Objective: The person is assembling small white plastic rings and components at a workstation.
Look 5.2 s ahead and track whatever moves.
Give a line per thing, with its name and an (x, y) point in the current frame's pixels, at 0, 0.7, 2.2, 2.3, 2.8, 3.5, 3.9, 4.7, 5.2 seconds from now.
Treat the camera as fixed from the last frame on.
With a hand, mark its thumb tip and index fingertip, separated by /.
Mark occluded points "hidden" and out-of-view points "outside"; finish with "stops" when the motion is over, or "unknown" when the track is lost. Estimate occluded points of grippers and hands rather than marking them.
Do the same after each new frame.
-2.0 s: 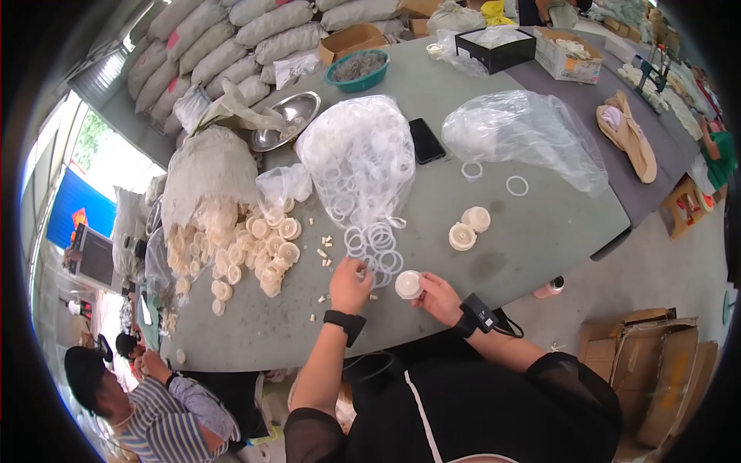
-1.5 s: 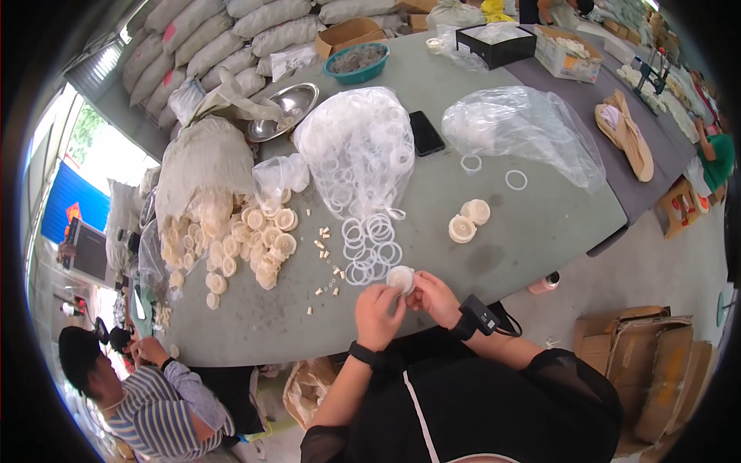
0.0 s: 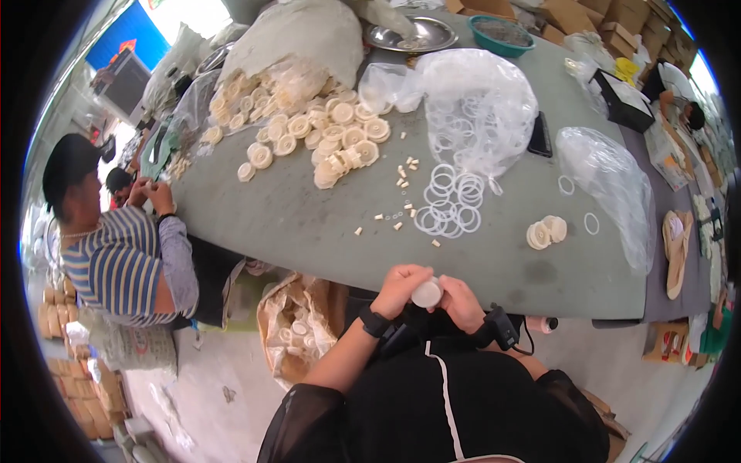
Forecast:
bunch of white plastic caps: (540, 235) (540, 235) (540, 235) (540, 235) (529, 229) (522, 243) (519, 246) (511, 248) (426, 253)
left hand: (427, 270)/(434, 284) (301, 339)/(289, 339) (325, 307)/(317, 309) (313, 330)/(307, 325) (346, 258)/(346, 251) (392, 281)/(394, 274) (417, 286)/(421, 280) (421, 282)/(423, 279) (409, 233)/(433, 222)
right hand: (442, 280)/(429, 286) (457, 267)/(445, 273) (465, 268)/(451, 270) (454, 269)/(442, 270) (517, 239)/(538, 210) (509, 253)/(525, 237) (506, 257)/(521, 236) (503, 266)/(520, 246) (415, 270)/(436, 225)

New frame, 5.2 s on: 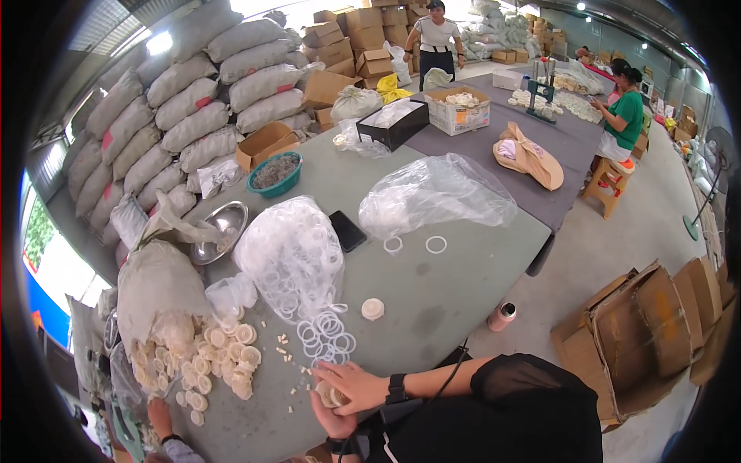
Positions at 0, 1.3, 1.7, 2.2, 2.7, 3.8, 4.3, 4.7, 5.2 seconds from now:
bunch of white plastic caps: (331, 394) (356, 413) (306, 436) outside hidden hidden hidden hidden hidden
white plastic cap: (373, 309) (342, 395) (297, 422) outside hidden hidden hidden hidden hidden
white plastic cap: hidden hidden hidden hidden hidden (287, 387) (366, 363) (362, 361) (359, 365)
left hand: (308, 392)/(319, 371) (335, 399)/(352, 388) (282, 441)/(286, 422) outside outside (298, 392)/(272, 381) (330, 373)/(321, 366) (325, 379)/(323, 376) (340, 381)/(336, 377)
right hand: (336, 409)/(318, 373) (350, 406)/(324, 382) (344, 382)/(333, 360) (370, 362)/(357, 348) (369, 370)/(355, 356) (365, 369)/(358, 359) (373, 354)/(362, 351) (370, 356)/(359, 352) (366, 358)/(362, 360)

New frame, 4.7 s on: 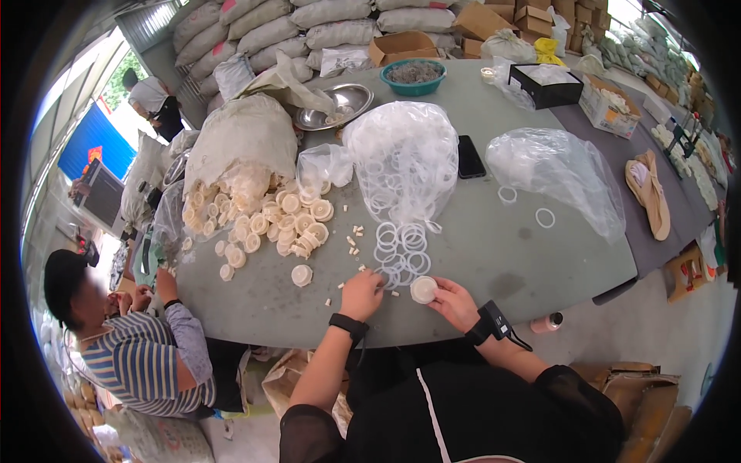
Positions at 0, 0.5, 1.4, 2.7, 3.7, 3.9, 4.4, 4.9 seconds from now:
white plastic cap: (424, 289) (421, 292) (411, 302) (487, 278) stops
white plastic cap: (301, 275) (301, 275) (301, 275) (314, 279) (426, 302) (429, 294) (414, 301) (415, 298)
translucent plastic ring: (386, 279) (399, 290) (411, 302) hidden hidden hidden hidden hidden
translucent plastic ring: hidden hidden hidden hidden (395, 279) (386, 278) (411, 300) (416, 294)
left hand: (381, 289)/(380, 285) (398, 299)/(397, 293) (397, 311)/(396, 306) (318, 286)/(308, 270) (389, 294)/(386, 290) (387, 290)/(381, 287) (416, 311)/(412, 309) (402, 302)/(393, 289)
right hand: (436, 289)/(428, 279) (434, 290)/(428, 289) (419, 315)/(417, 306) (512, 272)/(522, 259) (441, 292)/(436, 297) (444, 287)/(438, 291) (431, 299)/(426, 304) (428, 300)/(422, 299)

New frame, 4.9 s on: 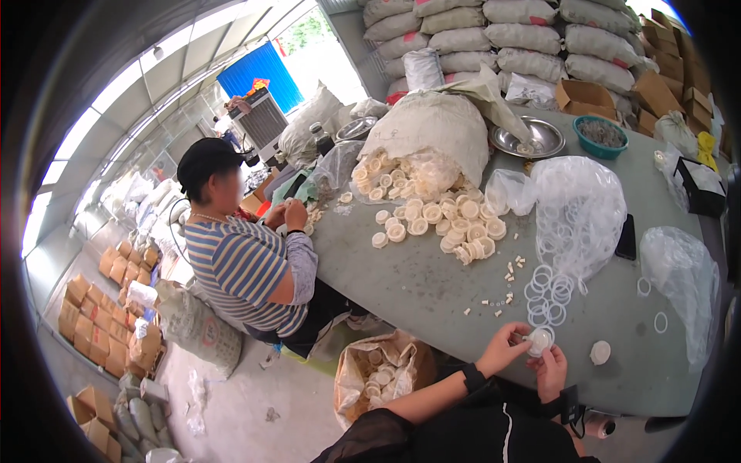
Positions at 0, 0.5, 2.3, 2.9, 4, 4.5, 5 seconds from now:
white plastic cap: (540, 341) (536, 342) (611, 341) stops
white plastic cap: hidden hidden (483, 276) (538, 346) (548, 352) (545, 346) (545, 346)
translucent plastic ring: hidden hidden hidden (542, 320) (545, 346) stops
left hand: (528, 339)/(526, 325) (526, 343)/(526, 338) (480, 286)/(475, 262) (541, 331)/(536, 327) (539, 361)/(539, 356) (537, 360)/(538, 354) (532, 349)/(532, 339)
right hand: (547, 348)/(542, 345) (537, 353)/(539, 347) (616, 337)/(618, 331) (540, 344)/(541, 332) (554, 350)/(552, 337) stops

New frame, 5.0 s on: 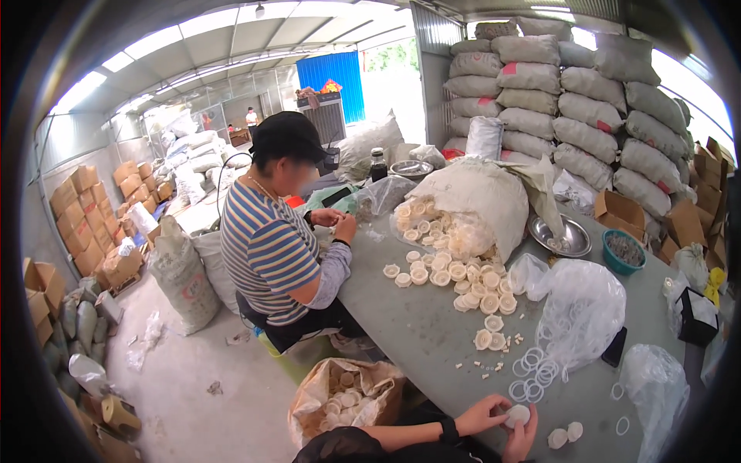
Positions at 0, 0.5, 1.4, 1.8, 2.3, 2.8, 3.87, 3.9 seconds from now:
white plastic cap: (518, 416) (513, 415) (517, 409) (519, 405) (515, 415) (514, 406) (577, 397) (577, 397)
translucent plastic ring: (518, 416) (514, 415) (515, 411) (505, 407) (498, 418) (495, 407) hidden hidden
left hand: (505, 415)/(507, 407) (505, 416)/(509, 406) (504, 414)/(508, 402) (494, 411)/(500, 401) (493, 407)/(495, 411) (493, 387)/(497, 401) (486, 349)/(493, 336) (487, 351)/(496, 337)
right hand: (520, 420)/(524, 408) (510, 422)/(520, 407) (512, 422)/(519, 407) (507, 420)/(515, 402) (512, 416)/(505, 412) (503, 417)/(498, 411) (545, 420)/(543, 415) (534, 418)/(531, 413)

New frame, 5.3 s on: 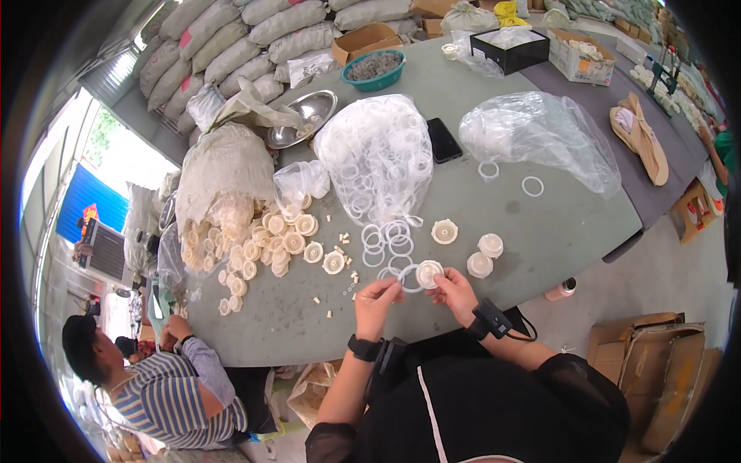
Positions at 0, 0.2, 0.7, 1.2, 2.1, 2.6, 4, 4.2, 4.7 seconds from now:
white plastic cap: (430, 274) (419, 285) (416, 291) (415, 310) (422, 320) (495, 241) stops
white plastic cap: (333, 263) (333, 263) (333, 263) (333, 263) (333, 263) (342, 259) (421, 282) (421, 282) (415, 285)
translucent plastic ring: (412, 279) (419, 290) (416, 291) (415, 310) (422, 320) hidden hidden hidden hidden
left hand: (397, 286)/(397, 281) (404, 294)/(406, 290) (397, 296)/(397, 294) (402, 299)/(409, 293) (412, 305)/(413, 295) (352, 269)/(350, 261) (394, 290)/(392, 285) (392, 290)/(389, 287) (403, 295)/(401, 293)
right hand: (438, 275)/(434, 276) (433, 283)/(426, 284) (426, 300)/(419, 295) (424, 294)/(413, 303) (421, 299)/(416, 310) (490, 234)/(493, 244) (434, 283)/(430, 284) (434, 281)/(430, 283) (425, 285)/(422, 287)

